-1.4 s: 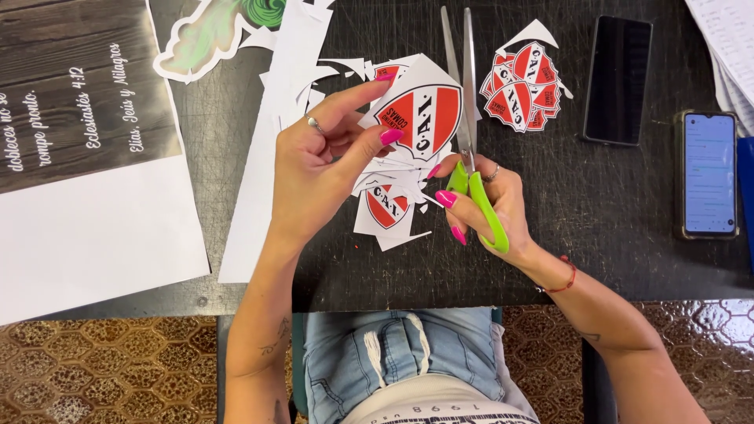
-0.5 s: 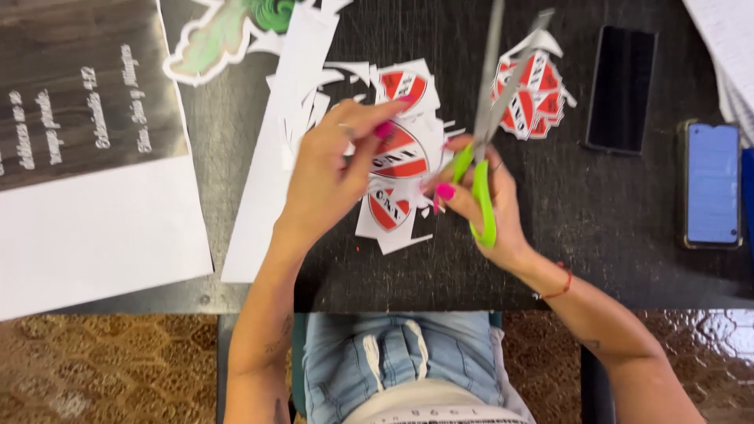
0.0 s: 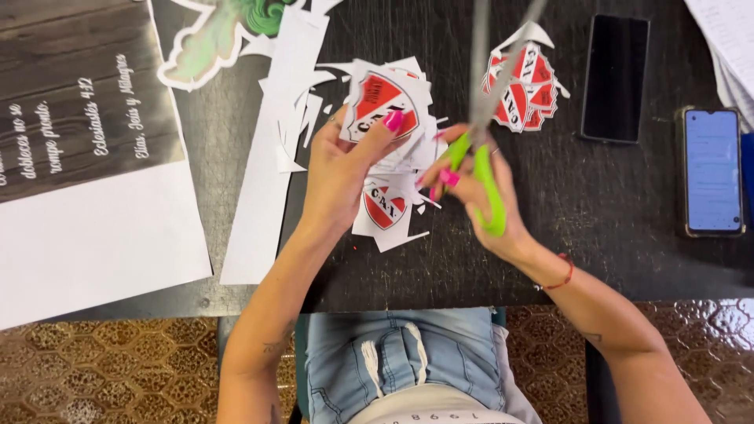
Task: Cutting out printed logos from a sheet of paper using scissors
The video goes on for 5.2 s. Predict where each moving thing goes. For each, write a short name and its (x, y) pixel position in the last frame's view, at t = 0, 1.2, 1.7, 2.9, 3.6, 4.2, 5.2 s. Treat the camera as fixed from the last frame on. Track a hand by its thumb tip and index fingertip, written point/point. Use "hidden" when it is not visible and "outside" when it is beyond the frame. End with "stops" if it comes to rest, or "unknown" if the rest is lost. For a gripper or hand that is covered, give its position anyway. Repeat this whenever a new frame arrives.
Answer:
green-handled scissors: (478, 132) (438, 168) (438, 172) (436, 176) (434, 182) (435, 181) (451, 167)
red C.A.I. shield logo paper: (385, 112) (387, 124) (385, 124) (368, 124) (357, 127) (359, 119) (399, 135)
left hand: (399, 116)/(390, 99) (401, 134)/(399, 113) (397, 137)/(395, 116) (385, 135)/(384, 116) (374, 142)/(376, 129) (367, 136)/(371, 118) (407, 139)/(406, 139)
right hand: (445, 172)/(443, 139) (418, 208)/(418, 178) (417, 211)/(415, 187) (415, 214)/(413, 199) (417, 216)/(417, 206) (418, 215)/(418, 207) (429, 207)/(429, 188)

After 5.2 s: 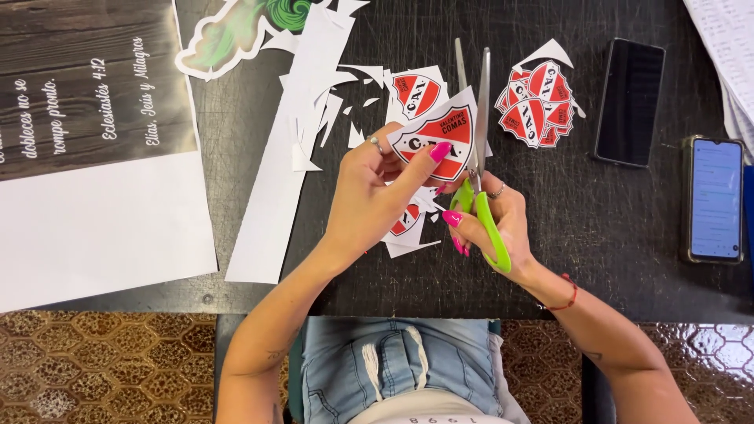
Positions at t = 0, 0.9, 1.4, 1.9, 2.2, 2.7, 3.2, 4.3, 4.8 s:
green-handled scissors: (475, 178) (472, 180) (469, 179) (474, 170) (531, 142) (459, 172) (453, 176) (456, 178) (460, 177)
red C.A.I. shield logo paper: (437, 144) (431, 142) (426, 142) (406, 114) (448, 156) (408, 114) (403, 122) (409, 128) (418, 130)
left hand: (446, 148)/(443, 148) (439, 147)/(440, 140) (430, 149)/(432, 139) (418, 129)/(417, 120) (448, 171)/(443, 146) (413, 124)/(406, 120) (413, 130)/(402, 130) (418, 140)/(408, 137) (426, 140)/(417, 143)
right hand: (450, 217)/(450, 198) (448, 217)/(444, 201) (446, 215)/(443, 202) (442, 204)/(441, 187) (476, 168)/(500, 141) (437, 224)/(433, 181) (438, 220)/(434, 187) (438, 221)/(431, 191) (440, 219)/(434, 195)

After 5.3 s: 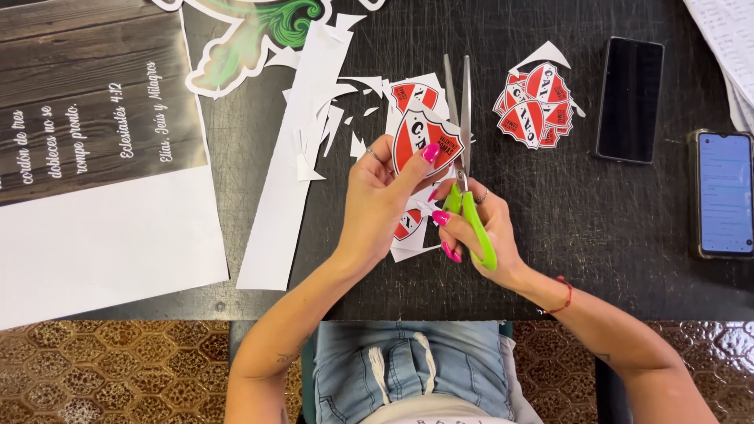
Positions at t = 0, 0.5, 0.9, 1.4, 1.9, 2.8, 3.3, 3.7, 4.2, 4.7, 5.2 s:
red C.A.I. shield logo paper: (425, 144) (391, 147) (391, 154) (389, 153) (390, 152) (406, 149) (418, 144) (421, 143) (398, 166) (397, 167) (405, 161)
left hand: (434, 148)/(428, 151) (404, 158)/(386, 159) (406, 165)/(391, 164) (404, 165)/(392, 162) (405, 161)/(389, 164) (428, 156)/(416, 159) (431, 150)/(426, 150) (433, 148)/(425, 151) (408, 180)/(406, 176) (411, 184)/(406, 179) (408, 158)/(403, 168)
right hand: (438, 216)/(435, 199) (453, 231)/(436, 202) (451, 231)/(438, 202) (452, 230)/(440, 203) (447, 233)/(434, 210) (439, 224)/(427, 203) (435, 221)/(425, 201) (431, 212)/(429, 194) (443, 231)/(432, 201) (446, 231)/(436, 203) (440, 227)/(430, 202)

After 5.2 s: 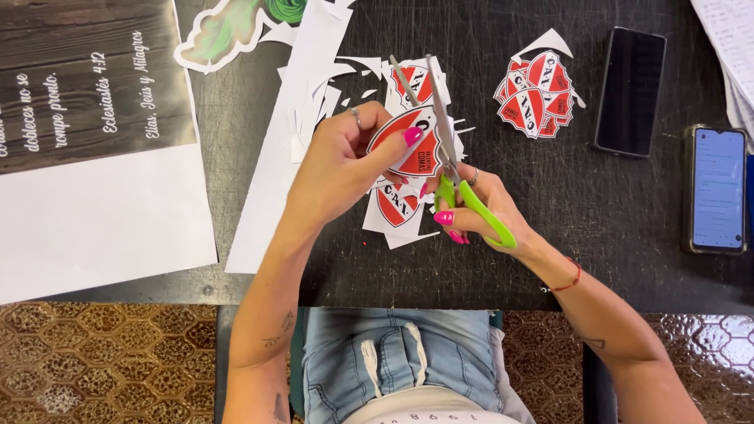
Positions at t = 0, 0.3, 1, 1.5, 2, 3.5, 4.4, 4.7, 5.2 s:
red C.A.I. shield logo paper: (408, 144) (412, 147) (433, 147) (442, 148) (407, 157) (389, 166) (407, 165) (415, 160) (427, 154)
left hand: (410, 140)/(404, 152) (416, 144)/(409, 156) (439, 142)/(432, 155) (447, 147)/(444, 153) (415, 151)/(426, 127) (402, 170)/(418, 151) (409, 166)/(423, 149) (420, 162)/(428, 143) (434, 151)/(436, 139)

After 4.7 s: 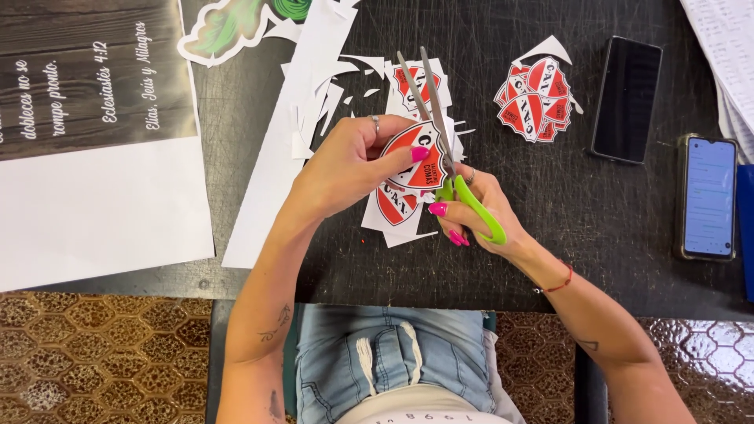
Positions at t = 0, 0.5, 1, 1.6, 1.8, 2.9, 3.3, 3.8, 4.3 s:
green-handled scissors: (450, 166) (446, 162) (526, 95) (545, 77) (503, 72) (479, 102) (481, 110) (482, 117) (485, 118)
red C.A.I. shield logo paper: (415, 157) (427, 151) (486, 133) (525, 112) stops
red C.A.I. shield logo paper: (418, 84) (418, 84) (425, 91) (411, 55) (377, 30) (441, 5) outside (441, 8) (443, 22)
left hand: (420, 158)/(428, 141) (434, 148)/(436, 138) (432, 80)/(424, 64) (414, 52)/(406, 31) (381, 18)/(368, 32) (438, 11)/(438, 1) (441, 7)/(445, 1) (440, 16)/(442, 8) (442, 26)/(444, 19)
right hand: (434, 207)/(425, 184) (429, 203)/(427, 196) (494, 131)/(506, 97) (499, 110)/(522, 79) (469, 104)/(477, 84) (448, 139)/(451, 122) (452, 144)/(454, 126) (454, 154)/(455, 133) (460, 158)/(457, 133)

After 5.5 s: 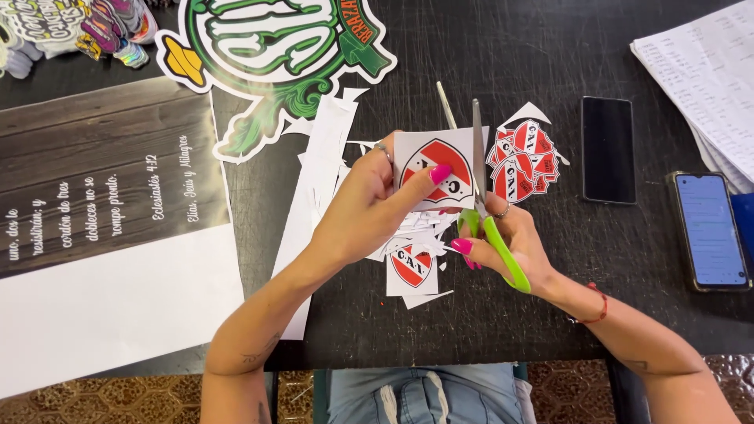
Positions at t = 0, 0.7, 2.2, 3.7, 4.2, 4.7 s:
green-handled scissors: (481, 207) (478, 211) (475, 221) (544, 155) (486, 197) (487, 197)
red C.A.I. shield logo paper: (437, 172) (427, 175) (414, 202) (439, 141) (444, 150) (445, 151)
left hand: (436, 177)/(444, 159) (436, 173)/(441, 175) (424, 200)/(425, 206) (443, 175)/(436, 155) (448, 170)/(454, 155) (451, 172)/(457, 156)
right hand: (457, 243)/(457, 222) (460, 243)/(456, 226) (458, 257)/(453, 239) (505, 197)/(505, 152) (459, 235)/(462, 214) (460, 235)/(465, 214)

